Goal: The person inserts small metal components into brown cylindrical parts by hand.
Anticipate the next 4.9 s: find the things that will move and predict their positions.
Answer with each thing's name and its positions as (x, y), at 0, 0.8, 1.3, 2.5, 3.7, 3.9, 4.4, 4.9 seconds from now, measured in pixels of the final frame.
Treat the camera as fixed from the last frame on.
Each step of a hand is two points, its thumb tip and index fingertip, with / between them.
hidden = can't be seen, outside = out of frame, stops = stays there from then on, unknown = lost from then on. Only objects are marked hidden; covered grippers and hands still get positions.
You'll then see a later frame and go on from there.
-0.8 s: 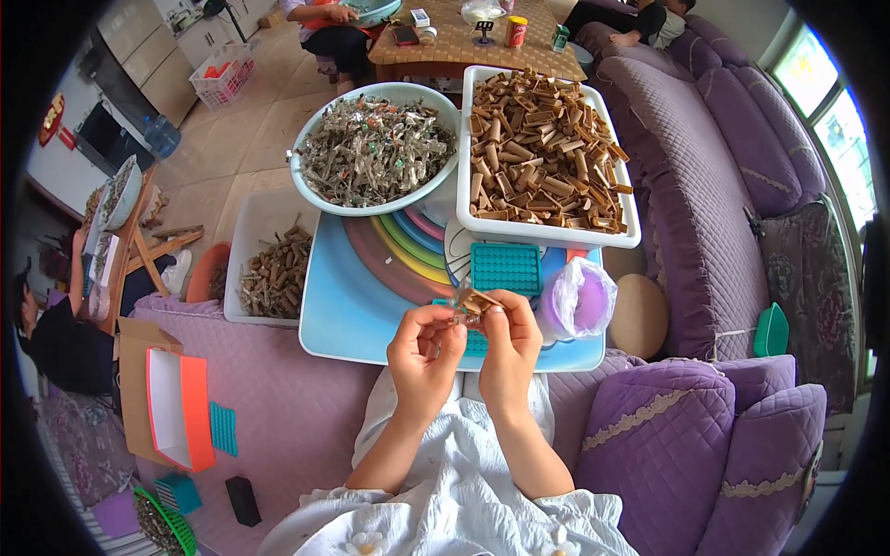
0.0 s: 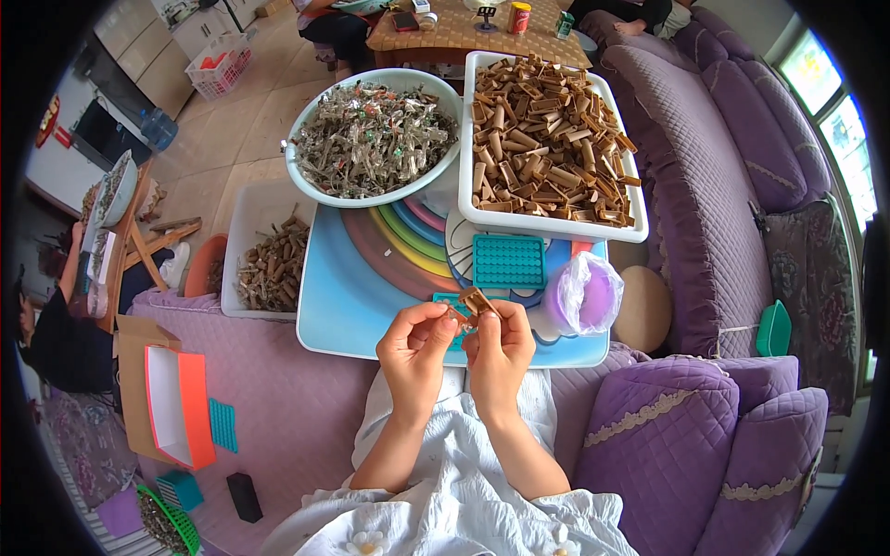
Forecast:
brown plastic half-shell casing: (477, 304) (463, 314) (463, 316) (464, 327) (451, 342) (459, 348) (423, 335) (411, 316)
left hand: (451, 317)/(444, 308) (446, 319)/(442, 307) (446, 320)/(441, 311) (468, 337)/(478, 307) (442, 346)/(439, 319) (462, 358)/(451, 325) (429, 342)/(420, 316) (413, 320)/(406, 297)
right hand: (490, 309)/(482, 310) (478, 322)/(470, 325) (478, 327)/(467, 325) (477, 331)/(458, 332) (476, 355)/(472, 325) (472, 364)/(479, 331) (426, 342)/(422, 300) (417, 331)/(393, 296)

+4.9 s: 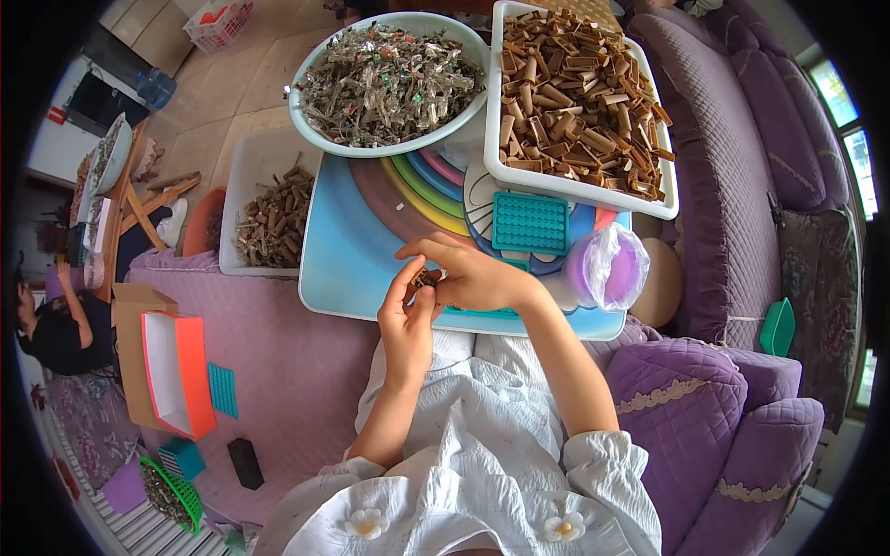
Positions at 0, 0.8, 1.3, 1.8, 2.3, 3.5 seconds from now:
brown plastic half-shell casing: (426, 281) (421, 299) (418, 309) (406, 310) (413, 310) (421, 316)
left hand: (428, 285)/(421, 259) (414, 297)/(417, 267) (414, 309)/(418, 281) (401, 303)/(407, 283) (410, 303)/(415, 284) (420, 307)/(427, 294)
right hand: (432, 298)/(407, 258) (478, 270)/(476, 267) (429, 309)/(424, 297) (475, 259)/(473, 252) (471, 267)/(468, 261) (486, 283)/(484, 275)

